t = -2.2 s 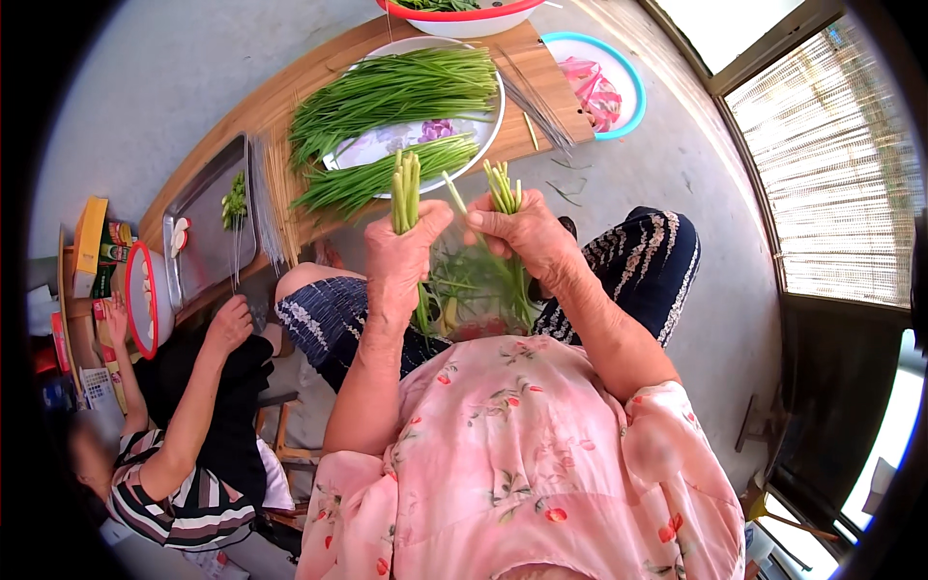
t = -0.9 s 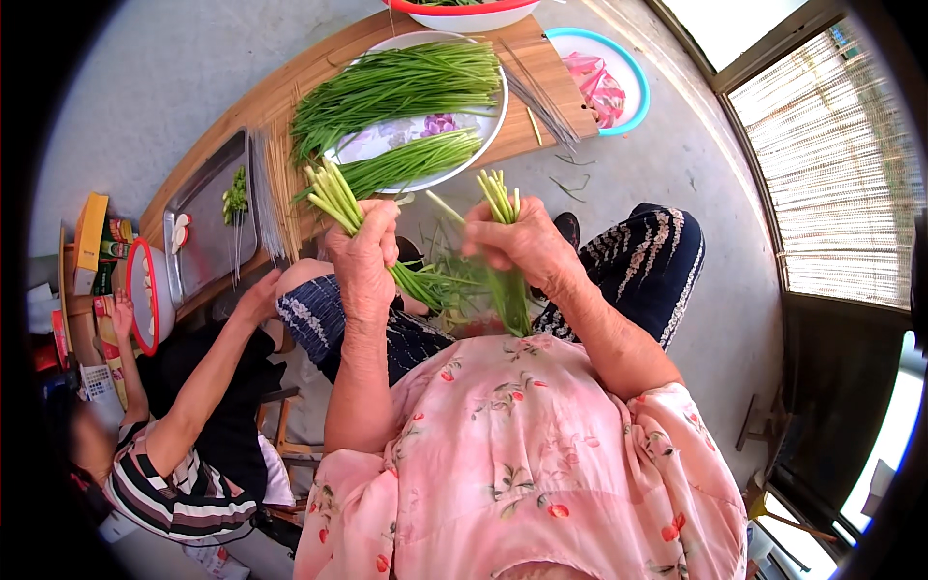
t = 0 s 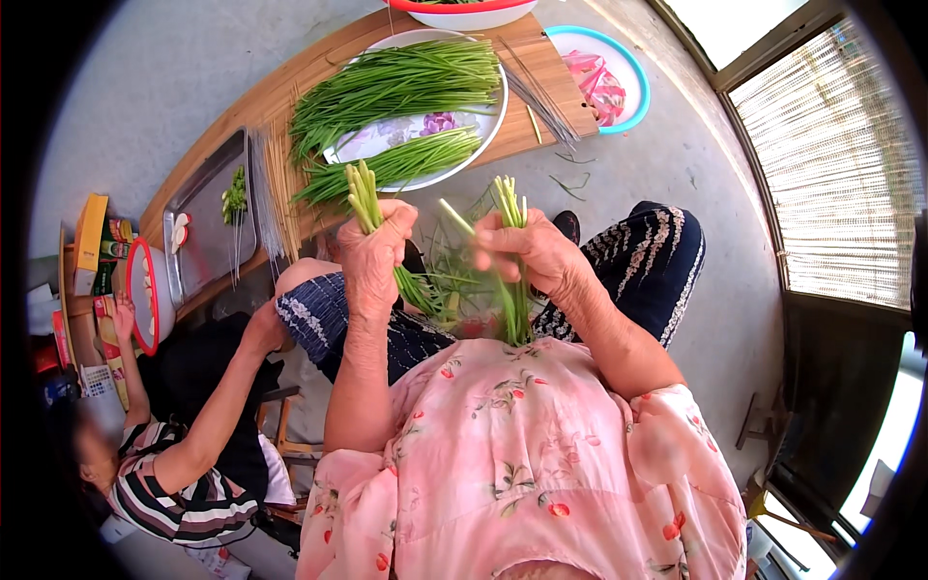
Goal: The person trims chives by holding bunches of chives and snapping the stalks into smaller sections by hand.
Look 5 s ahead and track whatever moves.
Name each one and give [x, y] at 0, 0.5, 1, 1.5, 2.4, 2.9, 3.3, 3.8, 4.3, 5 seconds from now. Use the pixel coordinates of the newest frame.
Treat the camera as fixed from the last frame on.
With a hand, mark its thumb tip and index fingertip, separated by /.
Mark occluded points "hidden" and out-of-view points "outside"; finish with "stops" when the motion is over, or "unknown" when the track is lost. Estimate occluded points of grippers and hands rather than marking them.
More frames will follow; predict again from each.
small bunch of chives: [383, 239] [426, 247] [432, 256] [406, 265] [437, 253] [413, 255] [421, 259] [420, 268] [413, 260] [435, 255]
thick bunch of chives: [515, 257] [515, 245] [544, 206] [591, 192] [492, 236] [524, 216] [544, 209] [573, 199] [579, 187] [498, 241]
left hand: [410, 209]/[412, 214] [458, 232]/[460, 233] [466, 244]/[469, 247] [436, 249]/[435, 253] [462, 243]/[463, 242] [441, 228]/[448, 225] [450, 240]/[455, 252] [446, 250]/[452, 261] [437, 241]/[440, 248] [465, 238]/[467, 238]
right hand: [481, 235]/[477, 240] [488, 202]/[480, 210] [537, 142]/[531, 147] [638, 120]/[624, 120] [451, 206]/[454, 218] [506, 165]/[498, 175] [550, 141]/[540, 142] [603, 124]/[589, 119] [623, 122]/[612, 118] [451, 216]/[454, 217]

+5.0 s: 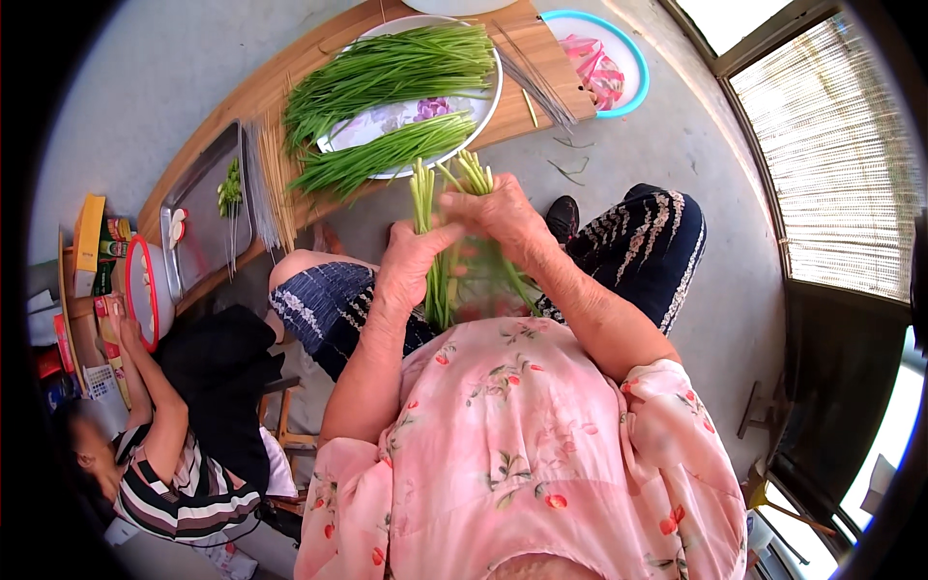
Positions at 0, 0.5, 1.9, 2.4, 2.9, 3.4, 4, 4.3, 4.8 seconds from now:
small bunch of chives: [429, 241] [423, 239] [423, 243] [419, 239] [423, 240] [419, 256] [396, 263] [412, 249] [430, 240]
thick bunch of chives: [493, 225] [505, 210] [516, 208] [507, 213] [512, 205] [542, 198] [576, 166] [546, 186] [489, 226]
left hand: [459, 222]/[462, 222] [450, 213]/[460, 219] [453, 226]/[460, 213] [442, 212]/[455, 212] [452, 218]/[457, 222] [444, 243]/[452, 256] [418, 243]/[424, 246] [437, 233]/[446, 223] [460, 228]/[464, 224]
right hand: [444, 200]/[448, 201] [472, 159]/[470, 166] [484, 165]/[487, 172] [475, 169]/[478, 178] [491, 150]/[489, 158] [541, 123]/[536, 130] [631, 100]/[622, 104] [543, 131]/[536, 139] [447, 198]/[454, 197]

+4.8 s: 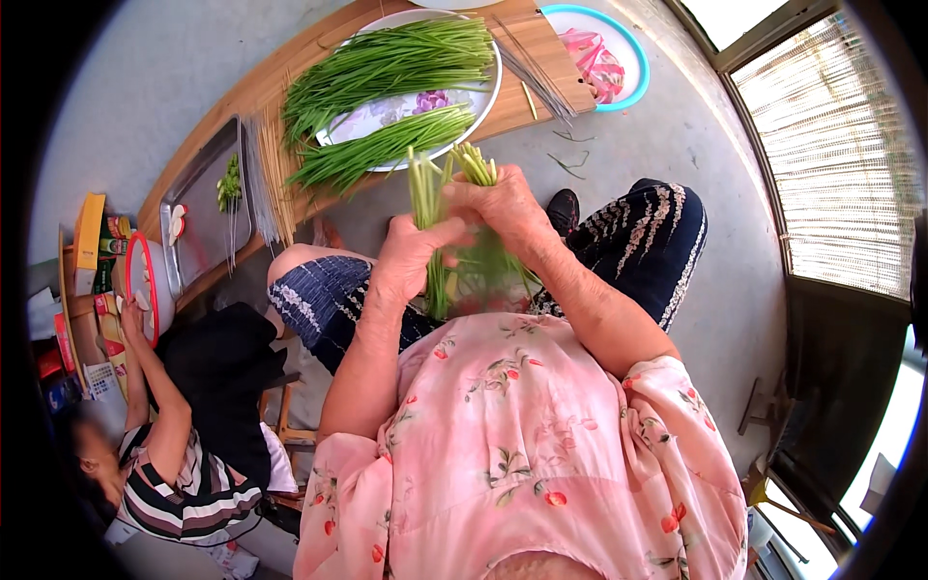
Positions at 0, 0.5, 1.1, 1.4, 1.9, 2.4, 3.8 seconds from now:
thick bunch of chives: [489, 217] [508, 205] [504, 203] [500, 204] [510, 204] [493, 210] [491, 224]
left hand: [459, 220]/[463, 216] [444, 204]/[453, 208] [454, 205]/[461, 209] [458, 191]/[468, 194] [449, 190]/[450, 188] [453, 193]/[453, 186] [458, 211]/[457, 201]
right hand: [446, 190]/[453, 189] [480, 156]/[479, 162] [477, 159]/[470, 159] [473, 165]/[463, 166] [479, 165]/[487, 163] [449, 187]/[457, 182] [462, 200]/[463, 205]

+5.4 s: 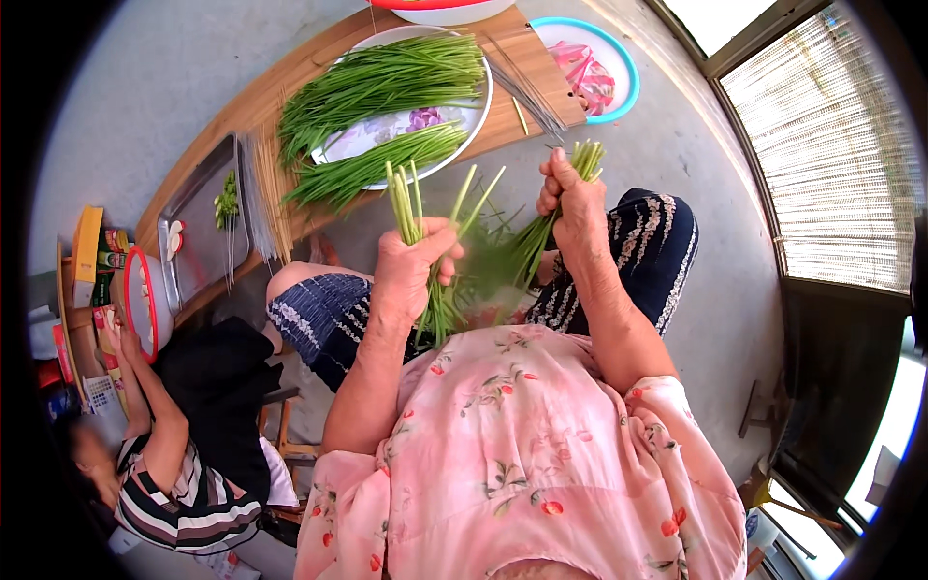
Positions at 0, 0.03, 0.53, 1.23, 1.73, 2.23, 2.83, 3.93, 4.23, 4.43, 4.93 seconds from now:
small bunch of chives: [418, 249] [416, 249] [428, 252] [410, 256] [359, 275] [349, 243] [449, 227] [371, 267] [421, 243] [435, 240] [435, 256]
thick bunch of chives: [550, 215] [547, 214] [510, 226] [545, 190] [576, 173] [558, 180] [540, 183] [576, 167] [572, 167] [568, 168] [563, 167]
left hand: [455, 233]/[458, 231] [451, 232]/[455, 230] [460, 234]/[463, 231] [444, 248]/[444, 255] [364, 237]/[372, 234] [371, 203]/[375, 198] [484, 210]/[476, 208] [384, 223]/[385, 217] [449, 207]/[453, 208] [461, 209]/[466, 219] [470, 243]/[472, 246]
right hand: [550, 153]/[541, 171] [541, 158]/[532, 174] [480, 181]/[482, 189] [566, 115]/[558, 126] [620, 106]/[603, 110] [606, 107]/[586, 119] [566, 113]/[544, 132] [673, 100]/[649, 104] [663, 96]/[639, 99] [653, 94]/[633, 100] [644, 92]/[624, 99]

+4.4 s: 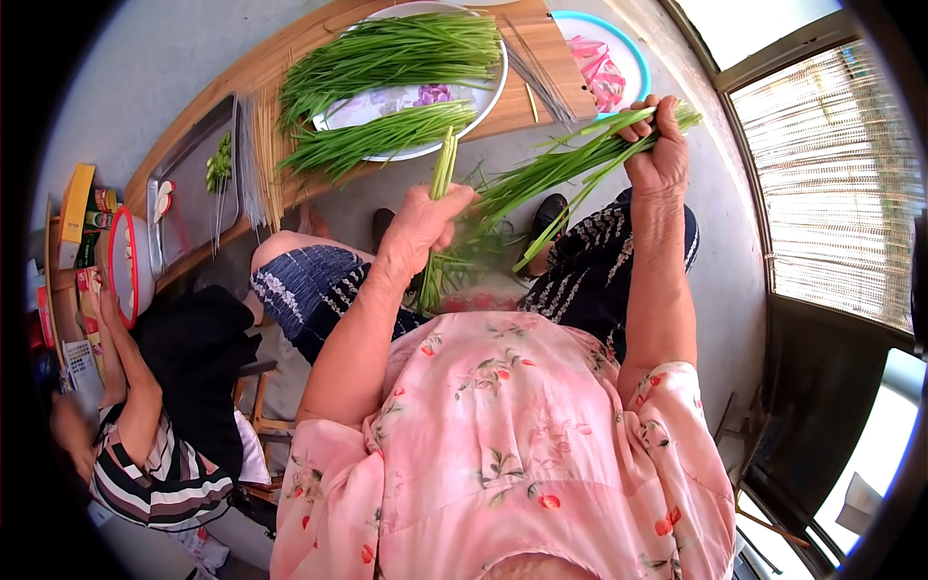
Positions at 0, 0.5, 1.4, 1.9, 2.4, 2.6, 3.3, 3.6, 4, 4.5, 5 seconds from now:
small bunch of chives: [436, 217] [434, 234] [419, 233] [422, 227] [398, 235] [397, 239] [393, 235] [385, 232] [399, 220] [437, 208] [445, 203]
thick bunch of chives: [580, 159] [575, 158] [563, 178] [499, 214] [557, 184] [566, 185] [577, 179] [584, 174] [575, 175] [556, 177] [540, 181]
left hand: [468, 188]/[470, 200] [473, 224]/[473, 228] [448, 227]/[451, 202] [452, 211]/[461, 210] [430, 209]/[440, 225] [428, 215]/[436, 231] [425, 213]/[426, 217] [406, 208]/[410, 211] [436, 197]/[435, 187] [478, 189]/[476, 183] [487, 181]/[481, 171]
right hand: [675, 99]/[654, 102] [665, 96]/[645, 99] [556, 128]/[552, 138] [466, 174]/[471, 177] [564, 118]/[554, 122] [585, 111]/[575, 115] [595, 114]/[584, 115] [606, 112]/[594, 113] [588, 114]/[576, 116] [561, 119]/[547, 120] [529, 126]/[526, 129]

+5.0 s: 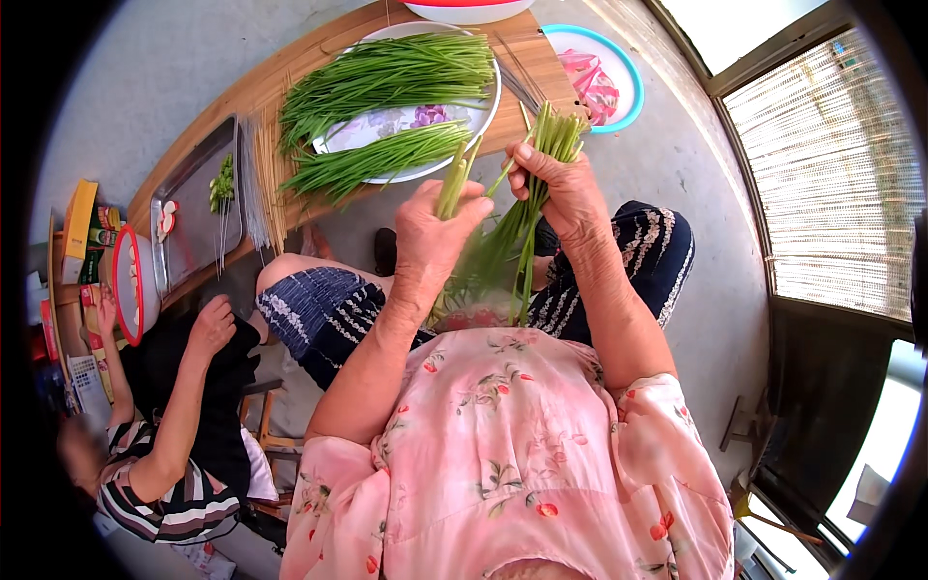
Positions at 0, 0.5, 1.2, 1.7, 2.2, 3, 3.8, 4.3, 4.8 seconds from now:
small bunch of chives: [442, 225] [433, 220] [418, 215] [414, 225] [418, 232] [412, 238] [408, 245] [401, 248] [423, 251]
thick bunch of chives: [534, 200] [528, 200] [509, 219] [510, 227] [501, 232] [500, 231] [521, 224] [525, 226] [513, 214]
left hand: [482, 202]/[476, 192] [465, 200]/[465, 201] [450, 191]/[453, 195] [446, 207]/[445, 198] [452, 208]/[454, 207] [453, 225]/[448, 225] [448, 237]/[442, 237] [437, 227]/[437, 228] [451, 220]/[460, 237]
right hand: [521, 146]/[518, 149] [498, 165]/[497, 168] [469, 196]/[464, 181] [473, 208]/[466, 179] [464, 219]/[455, 176] [460, 208]/[460, 173] [491, 179]/[494, 183] [496, 176]/[498, 179] [504, 155]/[498, 160]

